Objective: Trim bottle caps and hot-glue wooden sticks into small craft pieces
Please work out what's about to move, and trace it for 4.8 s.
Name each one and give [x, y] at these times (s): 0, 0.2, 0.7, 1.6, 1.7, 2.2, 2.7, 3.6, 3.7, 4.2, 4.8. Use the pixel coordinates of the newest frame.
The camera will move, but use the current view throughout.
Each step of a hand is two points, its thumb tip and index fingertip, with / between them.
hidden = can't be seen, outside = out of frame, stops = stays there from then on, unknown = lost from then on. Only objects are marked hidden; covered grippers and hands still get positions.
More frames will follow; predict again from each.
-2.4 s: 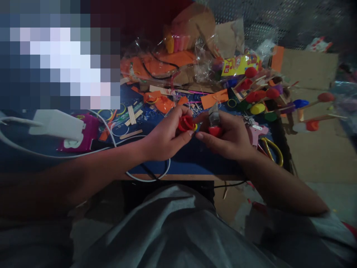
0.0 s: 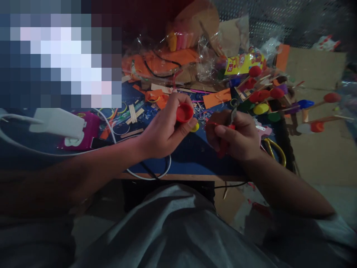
red bottle cap: [185, 113] [187, 117] [176, 108] [183, 131] [187, 131] stops
red utility knife: [228, 132] [229, 129] [229, 124] [251, 126] [253, 136] [245, 133] [231, 113] [215, 143] [215, 143] [213, 146] [213, 148]
yellow bottle cap: hidden hidden [185, 121] hidden hidden hidden [183, 120] [190, 107] [189, 108] [189, 113] [188, 115]
left hand: [197, 123]/[190, 110] [200, 131]/[196, 115] [183, 111]/[187, 104] [196, 137]/[193, 130] [201, 144]/[204, 131] [195, 122]/[201, 127] [180, 124]/[187, 116] [198, 111]/[196, 99] [198, 112]/[198, 100] [197, 116]/[201, 107] [200, 145]/[201, 112]
right hand: [211, 129]/[217, 140] [217, 120]/[218, 130] [230, 98]/[220, 105] [268, 116]/[261, 127] [269, 122]/[257, 135] [248, 121]/[225, 102] [237, 87]/[216, 97] [202, 129]/[199, 139] [202, 130]/[197, 140] [200, 133]/[195, 143] [198, 134]/[196, 145]

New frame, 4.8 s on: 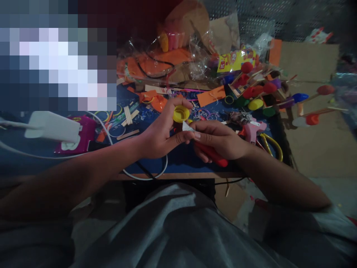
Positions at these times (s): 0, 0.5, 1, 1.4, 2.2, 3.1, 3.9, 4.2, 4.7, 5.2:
yellow bottle cap: [181, 115] [182, 116] [182, 115] [182, 117] [183, 119] [181, 117] [181, 117] [180, 116] [183, 122] [181, 122]
left hand: [194, 143]/[193, 111] [193, 145]/[194, 114] [193, 146]/[194, 113] [192, 147]/[194, 112] [193, 150]/[195, 118] [195, 149]/[193, 115] [192, 151]/[191, 114] [194, 148]/[191, 116] [192, 143]/[193, 119] [196, 142]/[190, 122]

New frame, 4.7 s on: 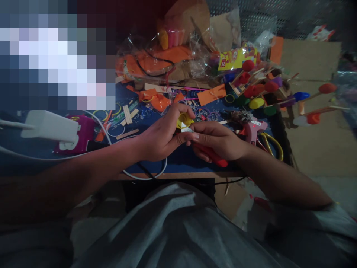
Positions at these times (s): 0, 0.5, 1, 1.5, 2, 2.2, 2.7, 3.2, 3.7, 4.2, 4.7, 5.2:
red utility knife: [205, 147] [205, 145] [202, 142] [202, 141] [202, 141] [203, 141] [200, 136] stops
yellow bottle cap: [184, 121] [181, 121] [182, 115] [183, 120] [182, 121] [182, 120] [180, 114] [178, 118] [181, 114] [180, 114] [179, 117] [178, 117]
left hand: [193, 142]/[194, 118] [196, 141]/[190, 121] [195, 142]/[189, 112] [196, 140]/[190, 119] [193, 138]/[188, 120] [195, 141]/[188, 122] [195, 143]/[191, 108] [197, 146]/[187, 118] [194, 140]/[188, 108] [197, 140]/[191, 106] [192, 135]/[187, 115] [196, 140]/[189, 107]

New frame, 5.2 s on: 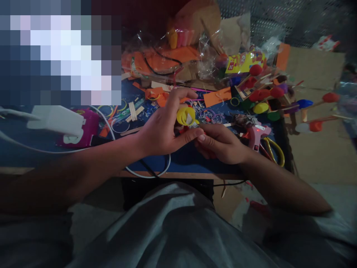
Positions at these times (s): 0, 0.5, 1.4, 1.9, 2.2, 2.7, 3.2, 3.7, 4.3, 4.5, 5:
left hand: [203, 140]/[198, 108] [201, 139]/[195, 104] [200, 133]/[193, 117] [204, 135]/[192, 113] [205, 135]/[192, 118] [206, 140]/[195, 110] [209, 137]/[190, 120] [205, 144]/[192, 113] [204, 134]/[196, 111] [204, 144]/[194, 112] [205, 141]/[193, 113]

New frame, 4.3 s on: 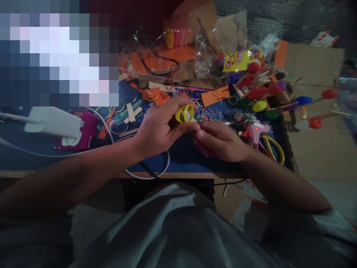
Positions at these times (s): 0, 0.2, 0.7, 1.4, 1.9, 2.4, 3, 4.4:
red utility knife: [204, 135] [203, 137] [202, 136] [211, 122] [213, 115] [204, 121] [213, 115] [207, 143]
yellow bottle cap: [185, 114] [185, 115] [182, 117] [186, 116] [178, 110] [177, 114] [176, 121] hidden
yellow bottle cap: [193, 122] [193, 122] [193, 122] [193, 122] [193, 122] [193, 125] [193, 118] [182, 111]
left hand: [201, 133]/[193, 111] [202, 144]/[191, 112] [203, 141]/[191, 113] [203, 135]/[192, 121] [187, 117]/[188, 112] [180, 121]/[183, 108] [188, 126]/[193, 111] [202, 129]/[189, 111]
right hand: [192, 135]/[197, 145] [191, 136]/[198, 146] [191, 135]/[199, 145] [201, 121]/[203, 126] [195, 119]/[202, 116] [194, 130]/[200, 122] [189, 125]/[201, 115] [195, 136]/[198, 145]

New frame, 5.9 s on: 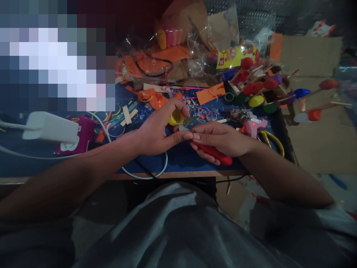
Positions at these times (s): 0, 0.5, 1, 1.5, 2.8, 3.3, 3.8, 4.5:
red utility knife: [205, 146] [205, 144] [206, 145] [205, 139] [200, 139] [200, 140] [200, 140] [197, 141]
yellow bottle cap: [176, 118] [175, 113] [176, 116] [179, 110] [181, 120] [182, 120] [182, 122] [178, 126]
left hand: [193, 142]/[187, 118] [196, 138]/[184, 113] [195, 141]/[185, 119] [195, 139]/[186, 104] [196, 145]/[187, 118] [196, 147]/[188, 116] [197, 144]/[191, 116] [194, 138]/[186, 125]
right hand: [188, 135]/[196, 149] [189, 131]/[196, 145] [188, 132]/[195, 146] [188, 125]/[195, 140] [188, 132]/[196, 145] [189, 134]/[197, 146] [190, 137]/[199, 147] [185, 138]/[197, 149]

